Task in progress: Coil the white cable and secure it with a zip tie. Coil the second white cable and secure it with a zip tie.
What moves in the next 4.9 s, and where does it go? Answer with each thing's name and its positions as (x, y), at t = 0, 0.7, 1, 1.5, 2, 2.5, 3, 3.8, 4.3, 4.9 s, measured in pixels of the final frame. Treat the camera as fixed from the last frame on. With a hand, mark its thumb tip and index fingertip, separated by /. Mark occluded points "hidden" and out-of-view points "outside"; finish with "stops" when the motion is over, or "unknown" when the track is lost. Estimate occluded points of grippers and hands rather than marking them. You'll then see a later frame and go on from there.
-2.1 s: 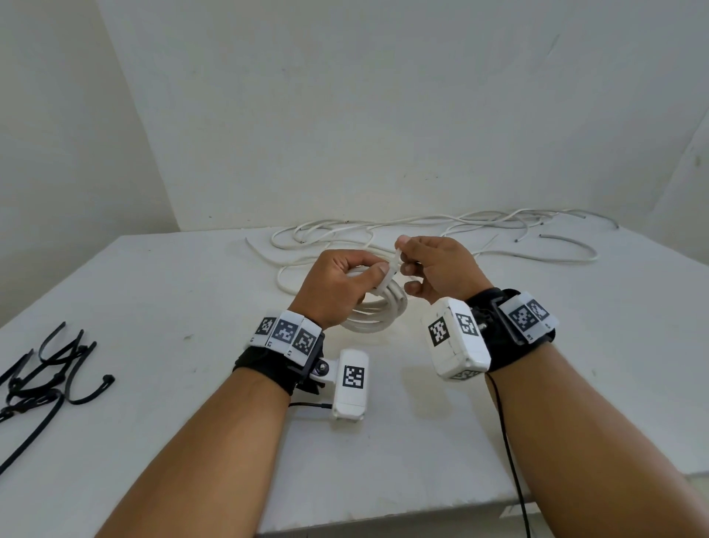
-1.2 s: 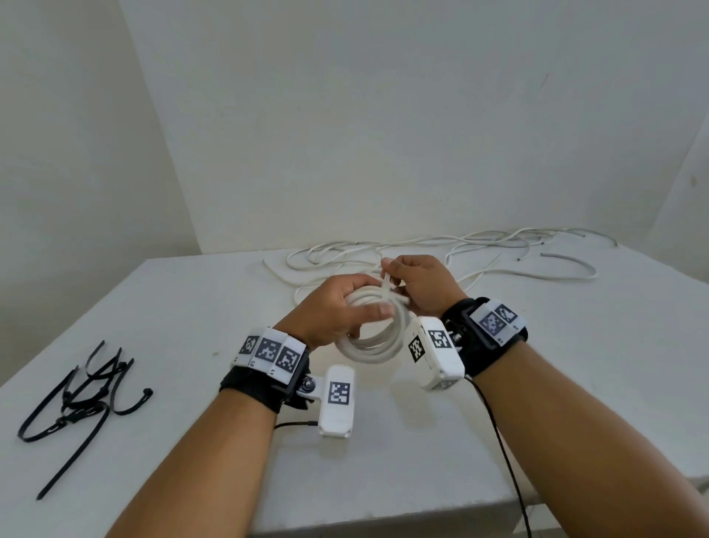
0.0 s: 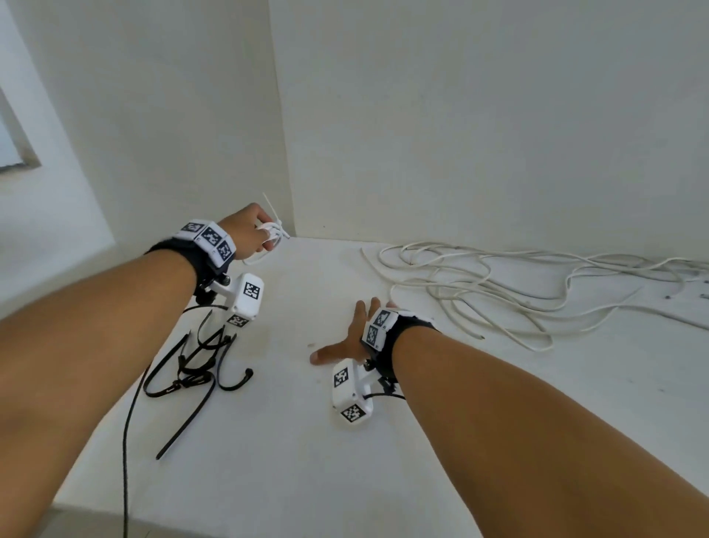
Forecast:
white cable: (267, 236) (291, 256) (285, 255) (274, 254) stops
white cable: (465, 291) (465, 291) (465, 291) (465, 291) (461, 243) (498, 226) (554, 283) (503, 321) (495, 337) (513, 328)
white zip tie: (275, 216) hidden hidden hidden hidden hidden (309, 255) stops
left hand: (269, 232)/(269, 228) (291, 258)/(289, 258) (310, 250)/(307, 255) (366, 274)/(383, 274) (351, 217)/(349, 227) (392, 211)/(405, 222) (493, 249)/(506, 276) (442, 258)/(447, 276) (403, 263)/(417, 280) (482, 305)/(477, 340)
right hand: (316, 359)/(363, 303) (315, 360)/(363, 299) (314, 361)/(363, 299) (313, 363)/(354, 300) (321, 356)/(362, 302) (465, 236)/(454, 226) (528, 251)/(514, 264) (487, 324)/(491, 330) (492, 330)/(490, 328) (500, 320)/(505, 316)

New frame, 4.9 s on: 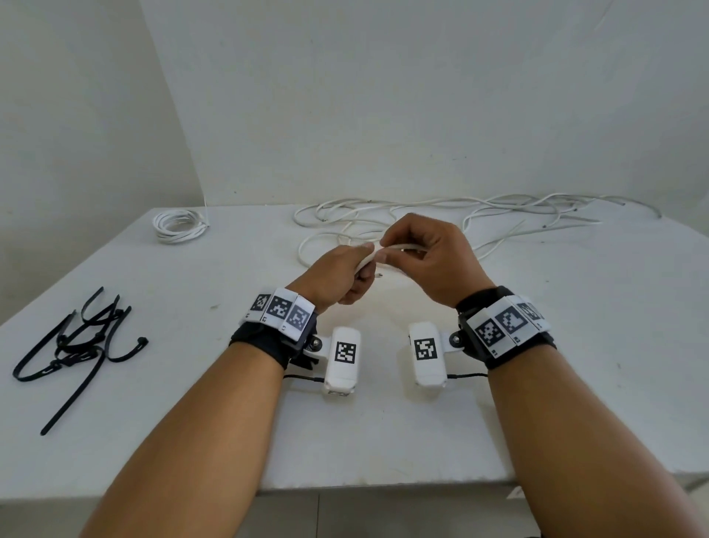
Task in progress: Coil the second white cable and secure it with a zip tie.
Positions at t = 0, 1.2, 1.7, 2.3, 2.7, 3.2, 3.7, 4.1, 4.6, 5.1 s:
white cable: (374, 252) (348, 242) (348, 284) (372, 273) (373, 257) (365, 231) (349, 218) (350, 263) (347, 265) (365, 259)
left hand: (369, 243)/(362, 275) (283, 199)/(296, 217) (336, 218)/(338, 249) (369, 252)/(369, 285) (376, 242)/(357, 274) (354, 215)/(347, 250) (319, 192)/(322, 215) (336, 208)/(343, 233) (343, 231)/(338, 253) (368, 236)/(358, 273)
right hand: (380, 252)/(384, 248) (379, 250)/(381, 252) (358, 292)/(354, 292) (376, 270)/(383, 266) (387, 248)/(395, 246) (385, 240)/(395, 263) (387, 243)/(388, 251) (362, 279)/(357, 270) (365, 274)/(356, 277) (381, 243)/(377, 241)

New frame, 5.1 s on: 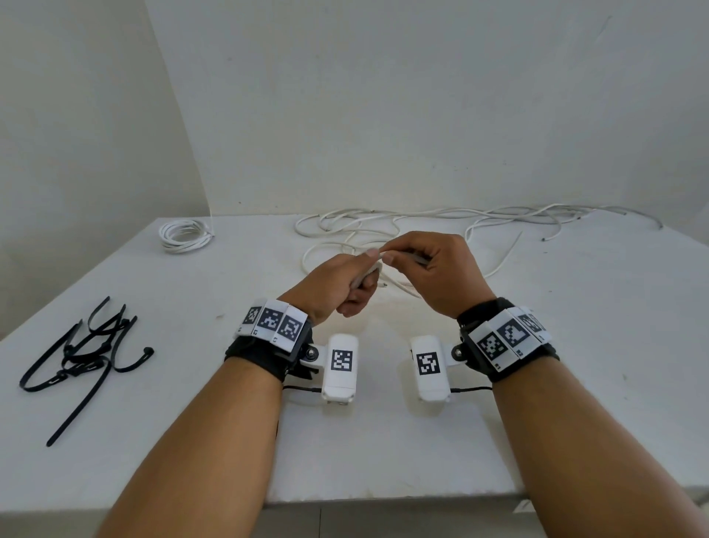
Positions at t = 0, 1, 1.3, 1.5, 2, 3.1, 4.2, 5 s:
white cable: (371, 270) (333, 254) (329, 253) (327, 233) (366, 272) (367, 266) (302, 277) (30, 336)
left hand: (373, 247)/(364, 284) (306, 214)/(321, 227) (308, 213)/(320, 231) (340, 223)/(341, 244) (364, 259)/(355, 282) (369, 220)/(356, 272) (306, 230)/(284, 251) (6, 299)/outside
right hand: (386, 254)/(382, 252) (366, 286)/(351, 273) (361, 290)/(348, 285) (364, 290)/(359, 294) (374, 272)/(371, 272) (380, 253)/(367, 234) (312, 259)/(304, 269) (114, 370)/(128, 358)

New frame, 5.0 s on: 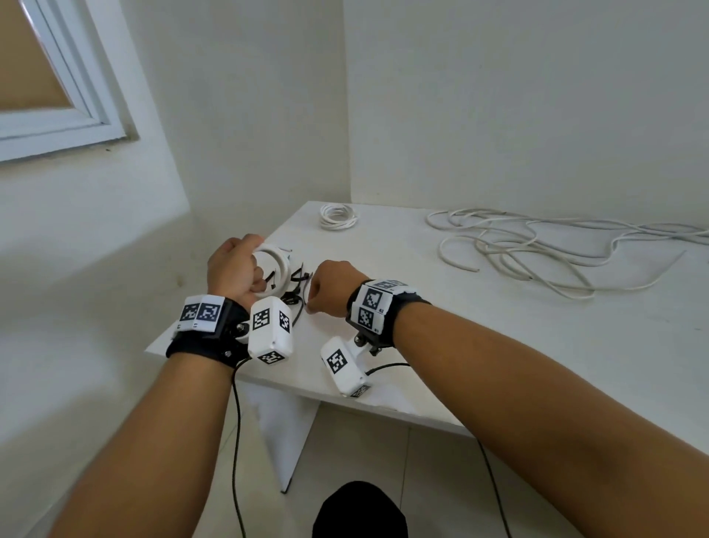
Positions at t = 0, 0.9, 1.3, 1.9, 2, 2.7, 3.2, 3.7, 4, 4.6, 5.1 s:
white cable: (271, 270) (482, 255) (527, 288) (528, 306) (525, 301) (507, 286) (515, 290) (506, 282) stops
black zip tie: (304, 291) (499, 275) (530, 279) (536, 285) (529, 281) (510, 254) (531, 262) (528, 256) (514, 262) (518, 262) (522, 265)
left hand: (261, 241)/(245, 252) (481, 221)/(463, 229) (529, 256)/(513, 261) (538, 279)/(524, 279) (529, 273)/(515, 274) (502, 254)/(496, 261) (527, 258)/(529, 261) (516, 252)/(512, 261) (510, 253)/(505, 263) (513, 254)/(509, 264) (518, 254)/(518, 258)
right hand: (310, 306)/(316, 300) (526, 269)/(527, 266) (552, 258)/(563, 255) (541, 259)/(551, 258) (535, 254)/(546, 254) (517, 262)/(520, 259) (536, 246)/(542, 250) (554, 235)/(546, 231) (531, 251)/(528, 251) (523, 254)/(522, 250) (527, 258)/(528, 260)

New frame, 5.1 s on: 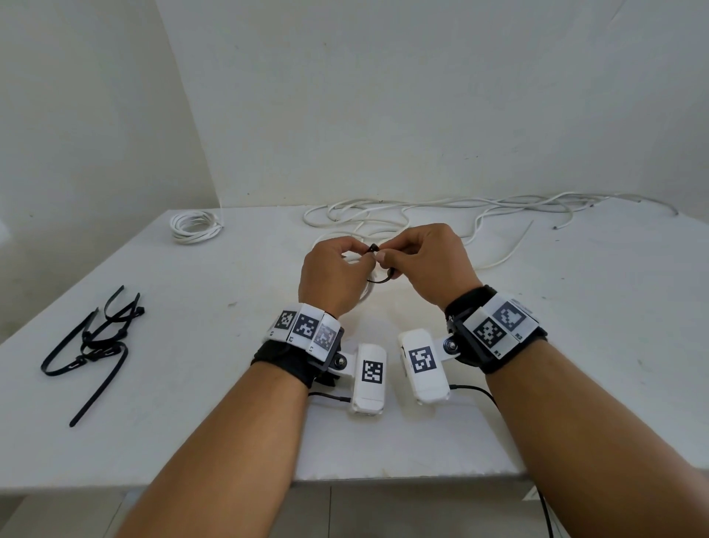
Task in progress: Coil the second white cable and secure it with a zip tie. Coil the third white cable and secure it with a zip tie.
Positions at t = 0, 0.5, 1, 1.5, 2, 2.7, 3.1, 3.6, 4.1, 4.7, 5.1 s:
white cable: (364, 282) (362, 280) (378, 286) (379, 288) (387, 290) (286, 240) (233, 230) (262, 226) hidden hidden hidden
white cable: (360, 223) (360, 223) (360, 223) (360, 223) (360, 223) (360, 223) (360, 223) (360, 223) (360, 223) (374, 207) (325, 181)
black zip tie: (378, 262) (367, 257) (391, 258) (387, 246) (403, 234) hidden (195, 189) (251, 182) (270, 207) stops
left hand: (373, 250)/(374, 254) (370, 245)/(373, 247) (386, 248)/(392, 256) (376, 248)/(389, 259) (400, 268)/(401, 259) (280, 213)/(281, 219) (232, 230)/(245, 220) (262, 226)/(258, 221) (300, 226)/(284, 234) (296, 200)/(297, 205) (284, 185)/(292, 181)
right hand: (380, 254)/(381, 256) (376, 251)/(397, 247) (398, 230)/(399, 244) (392, 227)/(389, 245) (405, 225)/(403, 244) (338, 297)/(353, 305) (308, 327)/(360, 269) (311, 330)/(358, 267) (313, 330)/(358, 267) (312, 330)/(358, 268) (334, 281)/(342, 288)

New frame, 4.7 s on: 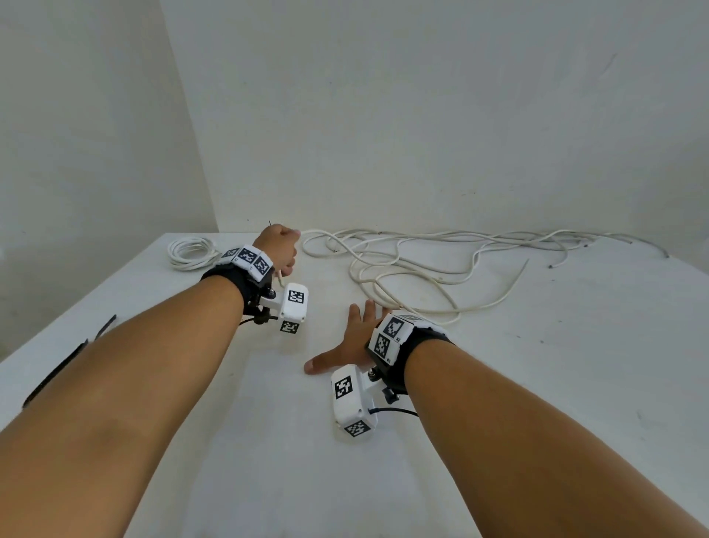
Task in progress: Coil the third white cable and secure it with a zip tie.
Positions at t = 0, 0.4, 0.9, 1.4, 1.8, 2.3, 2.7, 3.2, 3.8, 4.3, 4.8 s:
white cable: (382, 272) (354, 250) (373, 241) (382, 288) (366, 269) (383, 300) (398, 283) (386, 287) (361, 311) (386, 295) (390, 284)
left hand: (297, 234)/(298, 238) (287, 223)/(296, 221) (345, 245)/(348, 272) (364, 255)/(377, 266) (306, 218)/(310, 226) (372, 275)/(376, 306) (393, 268)/(374, 304) (351, 241)/(353, 275) (346, 253)/(352, 280) (382, 283)/(375, 309) (376, 263)/(356, 297)
right hand: (309, 370)/(357, 303) (334, 322)/(341, 327) (397, 231)/(388, 228) (373, 289)/(384, 310) (392, 278)/(389, 278) (386, 304)/(382, 308) (407, 277)/(413, 274) (391, 283)/(387, 291) (371, 320)/(364, 323) (388, 296)/(395, 294) (413, 264)/(425, 267)

